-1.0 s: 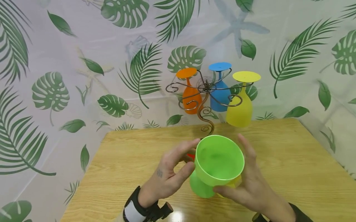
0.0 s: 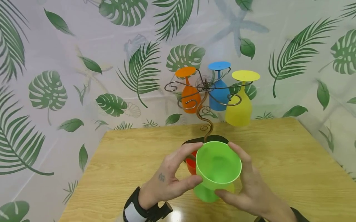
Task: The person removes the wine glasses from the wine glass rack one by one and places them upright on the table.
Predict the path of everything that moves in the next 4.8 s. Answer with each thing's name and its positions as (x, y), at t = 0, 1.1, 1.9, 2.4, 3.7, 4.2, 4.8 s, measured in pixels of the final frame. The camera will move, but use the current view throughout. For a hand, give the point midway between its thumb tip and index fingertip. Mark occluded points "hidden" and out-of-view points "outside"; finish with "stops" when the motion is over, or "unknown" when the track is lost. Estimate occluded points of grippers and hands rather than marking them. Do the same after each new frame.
green plastic goblet: (216, 169) (211, 179) (211, 181) (210, 179) stops
red plastic goblet: (192, 163) (192, 163) (196, 155) (195, 152) (194, 150) (197, 155) (197, 155)
short yellow goblet: (232, 184) (232, 184) (230, 162) (230, 159) stops
left hand: (206, 155) (209, 172) (211, 171) (212, 169) (214, 166) (213, 152) (214, 134)
right hand: (225, 161) (213, 172) (214, 172) (213, 169) (213, 166) (226, 158) (245, 125)

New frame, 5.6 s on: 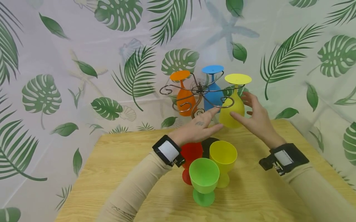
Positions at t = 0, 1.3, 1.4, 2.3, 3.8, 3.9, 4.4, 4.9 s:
tall yellow wine glass: (233, 105) (235, 104) (236, 104) (233, 107) (234, 102) (236, 102) (242, 105) (245, 112)
left hand: (223, 115) (235, 111) (235, 111) (230, 114) (233, 107) (234, 107) (239, 109) (240, 117)
right hand: (238, 103) (237, 105) (237, 105) (234, 108) (235, 103) (237, 103) (242, 106) (245, 112)

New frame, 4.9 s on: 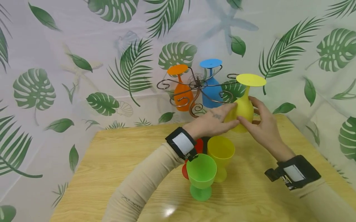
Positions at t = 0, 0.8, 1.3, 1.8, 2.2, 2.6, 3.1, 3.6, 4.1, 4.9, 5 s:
tall yellow wine glass: (243, 108) (246, 124) (238, 138) (234, 148) (235, 149) (236, 150) (240, 152) (241, 155) (255, 158) (237, 163) (236, 165)
left hand: (238, 112) (240, 129) (234, 145) (233, 149) (234, 147) (235, 145) (235, 143) (233, 137) (235, 139) (231, 151) (230, 152)
right hand: (243, 107) (248, 122) (243, 135) (249, 134) (244, 139) (240, 144) (243, 144) (248, 149) (256, 155) (240, 163) (239, 164)

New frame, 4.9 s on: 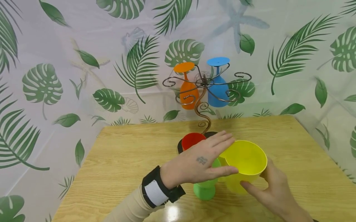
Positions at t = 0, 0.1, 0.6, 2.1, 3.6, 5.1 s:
tall yellow wine glass: (243, 164) (242, 166) (235, 171) (225, 177) stops
left hand: (237, 152) (236, 153) (231, 160) (222, 163) (196, 125) (192, 91)
right hand: (245, 164) (245, 165) (240, 168) (229, 167) (239, 150) (224, 151)

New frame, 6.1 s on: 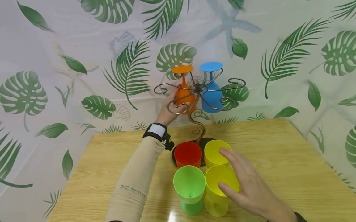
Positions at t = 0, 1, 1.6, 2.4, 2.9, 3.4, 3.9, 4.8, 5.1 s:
orange wine glass: (185, 95) (186, 99) (180, 102) (166, 105) (161, 109) (158, 114) (160, 121) (167, 130) (172, 136)
left hand: (189, 95) (190, 99) (185, 102) (171, 104) (166, 108) (163, 113) (164, 120) (171, 126) (175, 131)
right hand: (221, 163) (219, 164) (220, 164) (221, 162) (223, 161) (219, 161) (213, 161) (198, 161) (196, 160)

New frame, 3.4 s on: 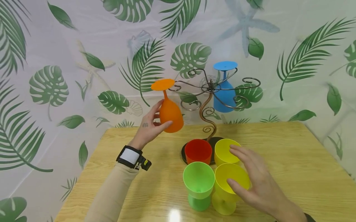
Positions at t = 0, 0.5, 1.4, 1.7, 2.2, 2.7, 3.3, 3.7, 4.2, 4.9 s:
orange wine glass: (170, 111) (173, 118) (181, 126) (186, 132) (193, 141) (195, 148) (195, 156) (196, 159) (200, 162) (213, 165)
left hand: (175, 111) (176, 117) (183, 123) (188, 128) (194, 135) (197, 140) (198, 143) (196, 142) (197, 141) (200, 143)
right hand: (230, 160) (224, 160) (210, 158) (208, 157) (208, 155) (211, 151) (207, 160) (205, 162) (212, 163) (223, 159)

